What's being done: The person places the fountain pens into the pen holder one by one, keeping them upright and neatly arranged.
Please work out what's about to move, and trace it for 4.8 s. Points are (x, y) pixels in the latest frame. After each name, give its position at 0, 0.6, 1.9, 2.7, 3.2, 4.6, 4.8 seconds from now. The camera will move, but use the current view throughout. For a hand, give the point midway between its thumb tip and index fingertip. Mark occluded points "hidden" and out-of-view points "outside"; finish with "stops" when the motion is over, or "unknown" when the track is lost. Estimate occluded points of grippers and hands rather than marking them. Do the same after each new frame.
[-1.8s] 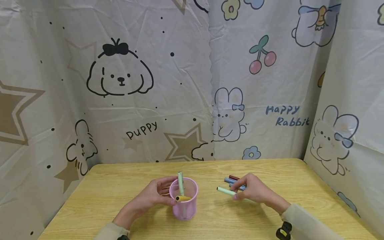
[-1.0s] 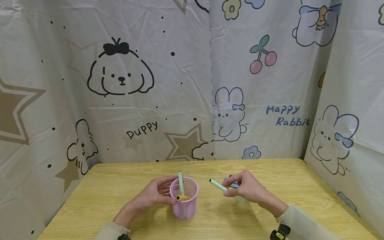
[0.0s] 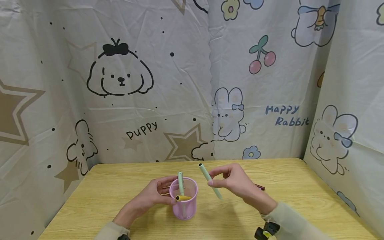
light green fountain pen: (211, 181) (200, 174) (191, 176) (187, 190) (185, 195) stops
right hand: (207, 178) (198, 170) (189, 172) (187, 178) (205, 180) (241, 189) (242, 189)

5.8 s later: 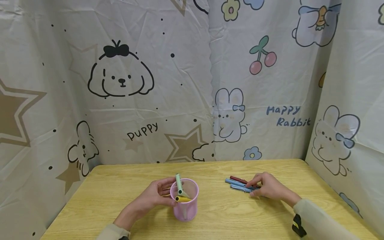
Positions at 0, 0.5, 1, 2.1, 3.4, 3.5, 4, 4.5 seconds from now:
blue fountain pen: (249, 191) (249, 192) (250, 196) (249, 200) (249, 200) (249, 200) (246, 200) (242, 199)
right hand: (245, 189) (245, 191) (246, 194) (244, 199) (243, 200) (244, 201) (241, 199) (236, 197)

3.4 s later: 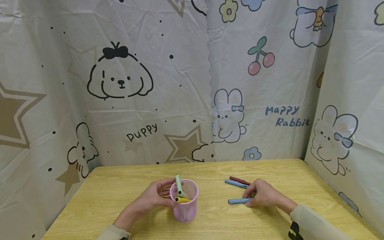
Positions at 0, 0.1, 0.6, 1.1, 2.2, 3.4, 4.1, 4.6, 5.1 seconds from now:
blue fountain pen: (248, 200) (248, 200) (245, 199) (241, 198) (230, 194) (215, 188) (204, 179) (199, 172) (193, 173)
right hand: (243, 201) (243, 201) (240, 200) (235, 198) (226, 192) (212, 186) (202, 176) (196, 170) (191, 171)

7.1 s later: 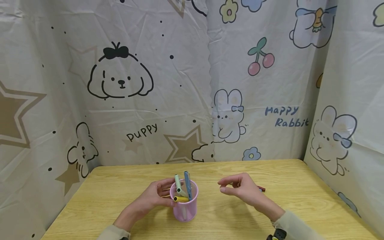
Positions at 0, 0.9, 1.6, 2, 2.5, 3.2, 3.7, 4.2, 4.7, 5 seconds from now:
blue fountain pen: (250, 186) (250, 186) (250, 186) (243, 183) (241, 183) (240, 187) (241, 191) (242, 195) stops
right hand: (218, 184) (239, 185) (240, 184) (239, 184) (238, 185) (238, 188) (239, 191) (238, 195) stops

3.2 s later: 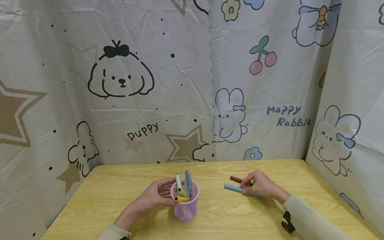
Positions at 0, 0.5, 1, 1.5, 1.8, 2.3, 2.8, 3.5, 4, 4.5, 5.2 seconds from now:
blue fountain pen: (243, 191) (243, 194) (243, 198) (244, 199) (244, 199) (244, 199) (244, 199) (244, 199) (244, 199) (242, 198) (241, 195)
right hand: (239, 188) (240, 191) (240, 195) (240, 196) (240, 196) (238, 198) (237, 198) (238, 198) (238, 198) (236, 197) (234, 193)

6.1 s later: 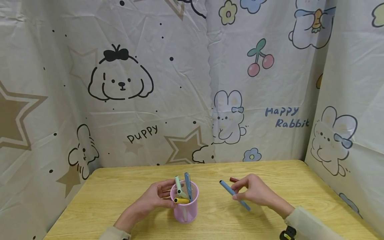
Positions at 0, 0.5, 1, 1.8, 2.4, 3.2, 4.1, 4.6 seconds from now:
blue fountain pen: (235, 195) (230, 193) (226, 191) (216, 187) (209, 182) (196, 174) (190, 183) (189, 190)
right hand: (229, 193) (225, 190) (222, 187) (214, 182) (207, 178) (195, 172) (187, 180) (197, 184)

